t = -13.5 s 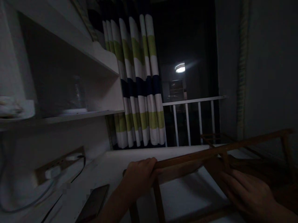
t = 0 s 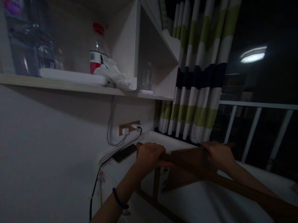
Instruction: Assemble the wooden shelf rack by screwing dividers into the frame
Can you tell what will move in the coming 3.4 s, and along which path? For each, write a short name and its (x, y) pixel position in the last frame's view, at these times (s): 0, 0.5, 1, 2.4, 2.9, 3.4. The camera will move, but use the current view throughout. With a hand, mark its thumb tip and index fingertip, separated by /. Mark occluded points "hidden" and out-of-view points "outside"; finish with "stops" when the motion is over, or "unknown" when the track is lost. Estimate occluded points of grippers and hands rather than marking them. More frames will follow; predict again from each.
ladder-shaped wooden side frame: (223, 189) (207, 181) (203, 179) outside outside outside
wooden shelf divider panel: (191, 166) (177, 167) (169, 162) (172, 159) (175, 160) (178, 161)
left hand: (176, 169)/(163, 153) (174, 173)/(169, 149) (175, 172)/(168, 150) (171, 161)/(166, 150) unknown
right hand: (211, 151)/(204, 149) (193, 144)/(187, 143) (181, 140)/(176, 140) unknown

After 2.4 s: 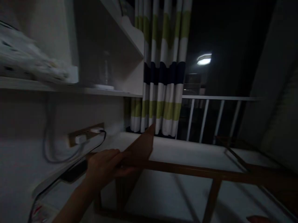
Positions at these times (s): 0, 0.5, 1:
wooden shelf divider panel: (136, 162) (140, 162) (144, 162)

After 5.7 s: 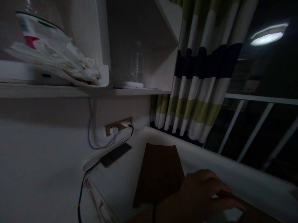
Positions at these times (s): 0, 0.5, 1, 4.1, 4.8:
ladder-shaped wooden side frame: (251, 214) (229, 205) hidden outside outside
wooden shelf divider panel: (159, 173) (159, 173) (159, 173) (203, 176) (208, 177)
left hand: (242, 212)/(232, 197) (212, 204)/(208, 180) (146, 182)/(135, 188) (216, 153)/(212, 155) (222, 157)/(218, 159)

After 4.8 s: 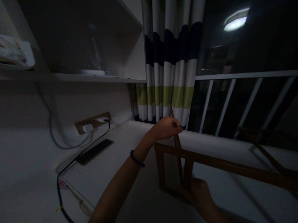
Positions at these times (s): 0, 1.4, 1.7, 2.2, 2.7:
ladder-shaped wooden side frame: (240, 177) (250, 183) (253, 183) (255, 183) (244, 179)
wooden shelf divider panel: (178, 152) (183, 152) (183, 153) (185, 155) (185, 150)
left hand: (181, 129)/(179, 132) (187, 133)/(184, 134) (189, 134)/(185, 134) (195, 135)/(184, 135) (194, 132)/(192, 135)
right hand: (179, 185)/(184, 190) (179, 164)/(189, 157) (182, 161)/(186, 156) (181, 163)/(190, 152) (183, 164)/(187, 157)

